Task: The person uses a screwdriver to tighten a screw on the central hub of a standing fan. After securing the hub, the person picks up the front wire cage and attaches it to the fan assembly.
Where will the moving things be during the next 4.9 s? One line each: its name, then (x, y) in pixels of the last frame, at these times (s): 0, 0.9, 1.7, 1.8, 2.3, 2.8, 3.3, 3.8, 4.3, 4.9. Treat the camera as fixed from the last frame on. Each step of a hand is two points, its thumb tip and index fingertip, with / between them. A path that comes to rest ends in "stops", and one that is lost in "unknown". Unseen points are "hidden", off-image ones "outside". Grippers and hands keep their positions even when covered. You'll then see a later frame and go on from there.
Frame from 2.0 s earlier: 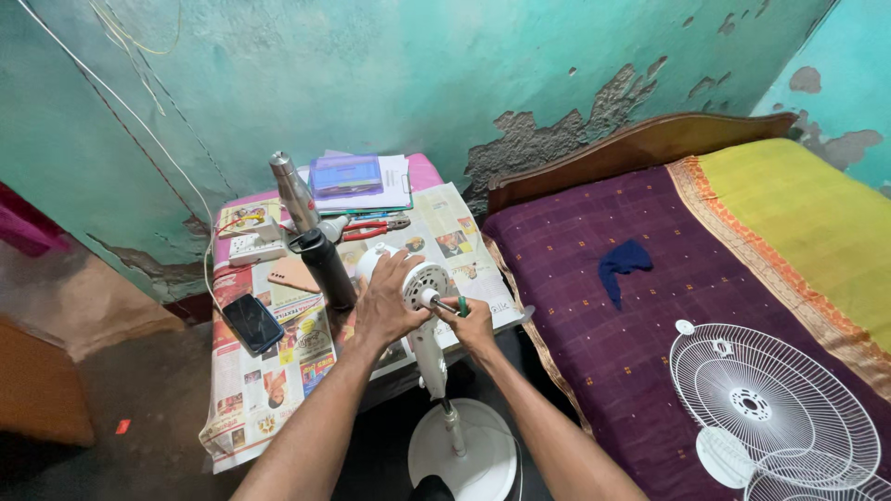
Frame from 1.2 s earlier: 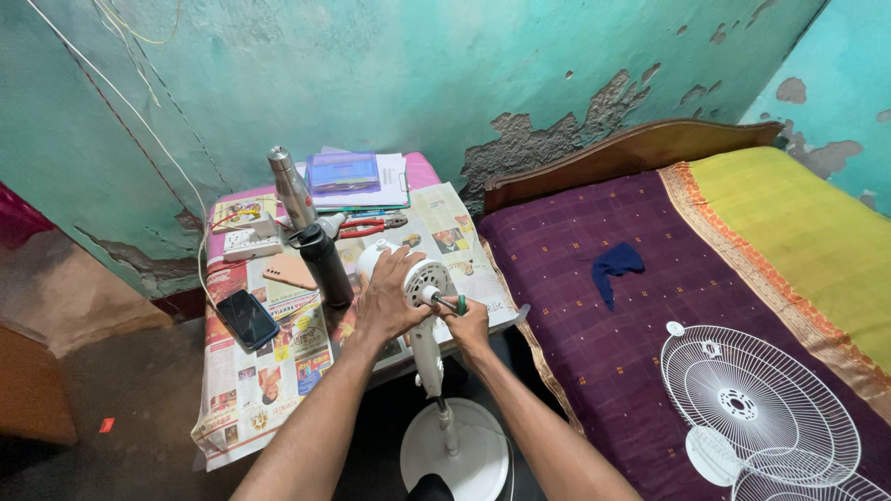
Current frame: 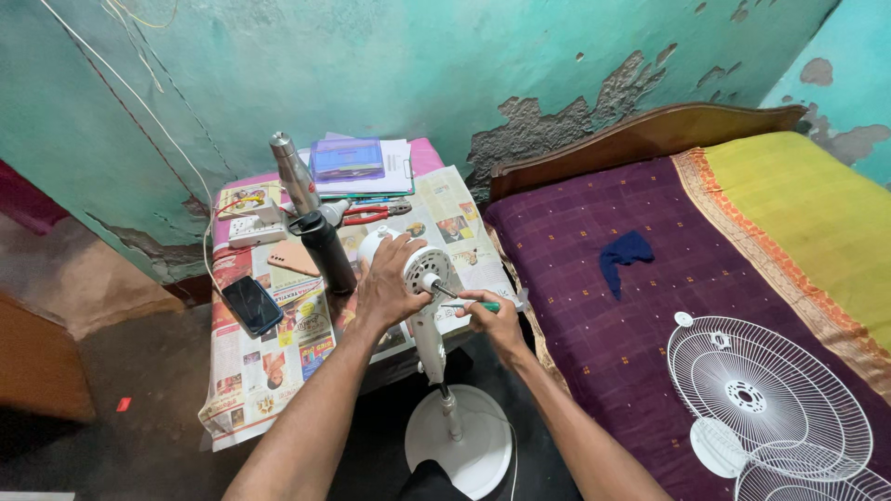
green-handled screwdriver: (480, 305) (474, 302) (456, 296) (456, 294) (449, 291) (449, 295) (456, 293) (450, 295) (448, 293) (454, 299)
right hand: (470, 304)/(459, 297) (461, 301)/(457, 298) (458, 301)/(464, 294) (458, 297)/(463, 291) (454, 291)/(465, 304) (456, 303)/(459, 298) (453, 300)/(466, 288) (452, 302)/(467, 302) (457, 293)/(463, 303) (456, 306)/(462, 305)

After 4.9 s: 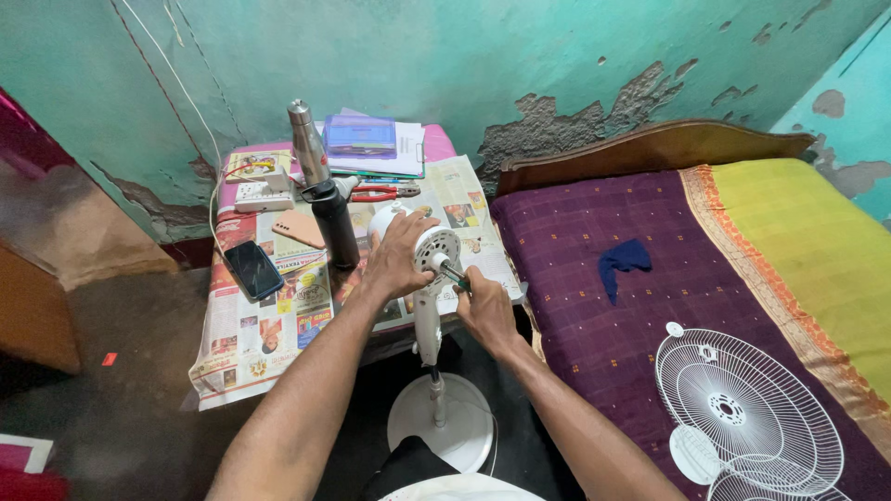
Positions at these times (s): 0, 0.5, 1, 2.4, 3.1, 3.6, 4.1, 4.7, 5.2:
right hand: (461, 288)/(466, 287) (463, 278)/(457, 291) (460, 284)/(468, 280) (457, 289)/(470, 292) (474, 280)/(474, 288) (464, 295)/(471, 283) (470, 303)/(468, 288) (479, 294)/(471, 294) (466, 301)/(472, 300)

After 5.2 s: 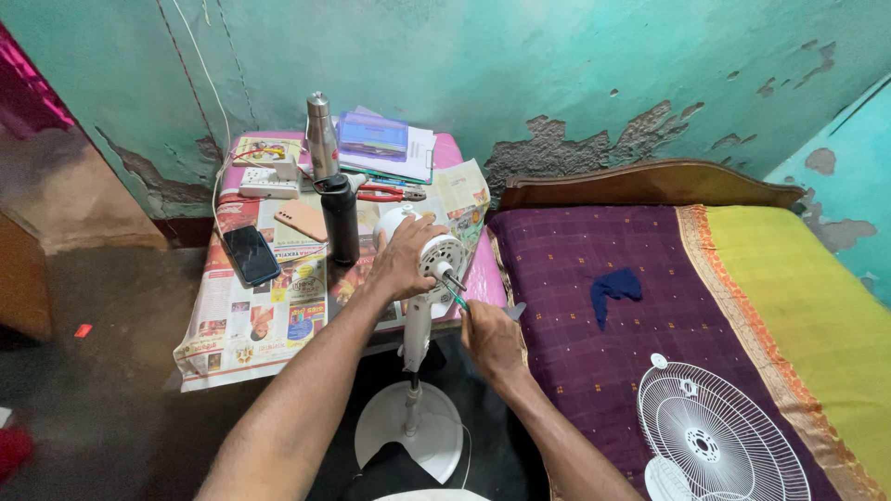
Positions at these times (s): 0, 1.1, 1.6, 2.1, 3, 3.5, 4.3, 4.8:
right hand: (463, 311)/(470, 311) (466, 301)/(469, 303) (462, 304)/(462, 299) (464, 298)/(473, 303) (472, 308)/(474, 305) (468, 302)/(450, 315) (466, 293)/(468, 293) (470, 289)/(471, 301)

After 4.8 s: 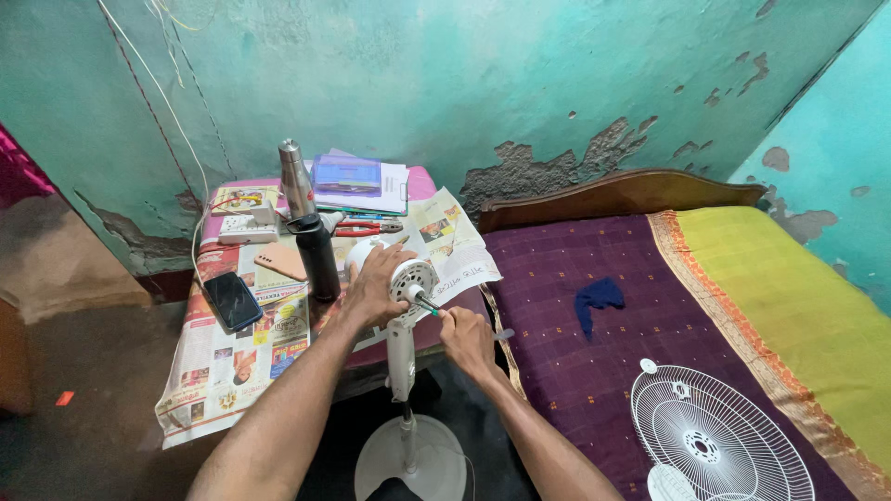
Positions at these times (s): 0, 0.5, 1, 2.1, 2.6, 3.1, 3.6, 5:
green-handled screwdriver: (433, 310) (434, 312) (430, 308) (432, 314) (432, 316) (449, 298) (428, 295) (432, 301)
right hand: (443, 311)/(446, 323) (444, 317)/(443, 316) (441, 312)/(450, 329) (436, 325)/(441, 331) (437, 322)/(447, 338) (444, 299)/(445, 295) (426, 300)/(429, 293) (424, 301)/(434, 296)

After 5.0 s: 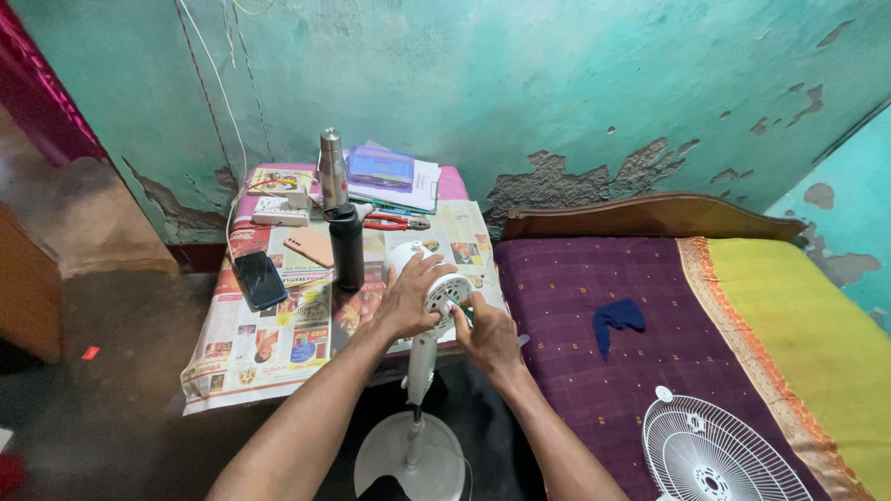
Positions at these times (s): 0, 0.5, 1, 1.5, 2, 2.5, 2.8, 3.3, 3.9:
green-handled screwdriver: (464, 312) (465, 317) (521, 332) (479, 285) (444, 268) (404, 290) stops
left hand: (439, 318)/(452, 270) (440, 320)/(455, 272) (454, 352)/(469, 301) (459, 370)/(473, 317) (367, 265)/(378, 261) (379, 291)/(391, 289) (415, 296)/(424, 289) (448, 311)/(449, 295) (454, 313)/(462, 285)
right hand: (453, 309)/(463, 305) (462, 300)/(465, 312) (524, 324)/(515, 332) (484, 295)/(478, 289) (448, 282)/(455, 278) (438, 287)/(451, 273) (528, 310)/(537, 309) outside outside

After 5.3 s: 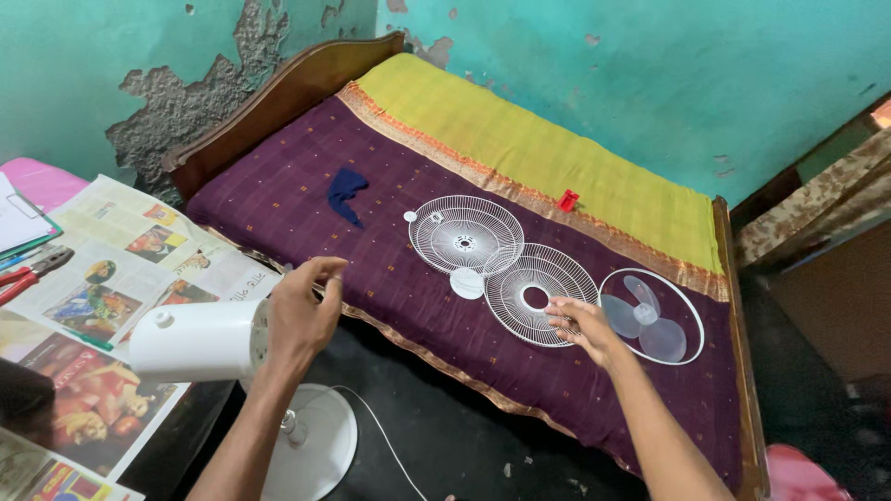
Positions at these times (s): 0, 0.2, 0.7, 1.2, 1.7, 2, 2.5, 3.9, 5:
white wire fan cage with perforated hub: (466, 239) (466, 239) (466, 239) (466, 239) (466, 239) (466, 239) (488, 222) (546, 238) (502, 206)
left hand: (337, 276)/(342, 260) (406, 275)/(408, 264) (412, 278)/(404, 269) (417, 253)/(409, 249) (428, 223)/(420, 226) (419, 223)/(410, 225) (439, 237)/(426, 240) (482, 257)/(486, 263) (436, 223)/(435, 235)
right hand: (560, 306)/(552, 301) (576, 313)/(564, 310) (586, 262)/(572, 263) (554, 211)/(542, 215) (516, 202)/(509, 209) (482, 201)/(479, 206) (431, 196)/(425, 188) (588, 196)/(584, 202) (583, 162)/(570, 146)

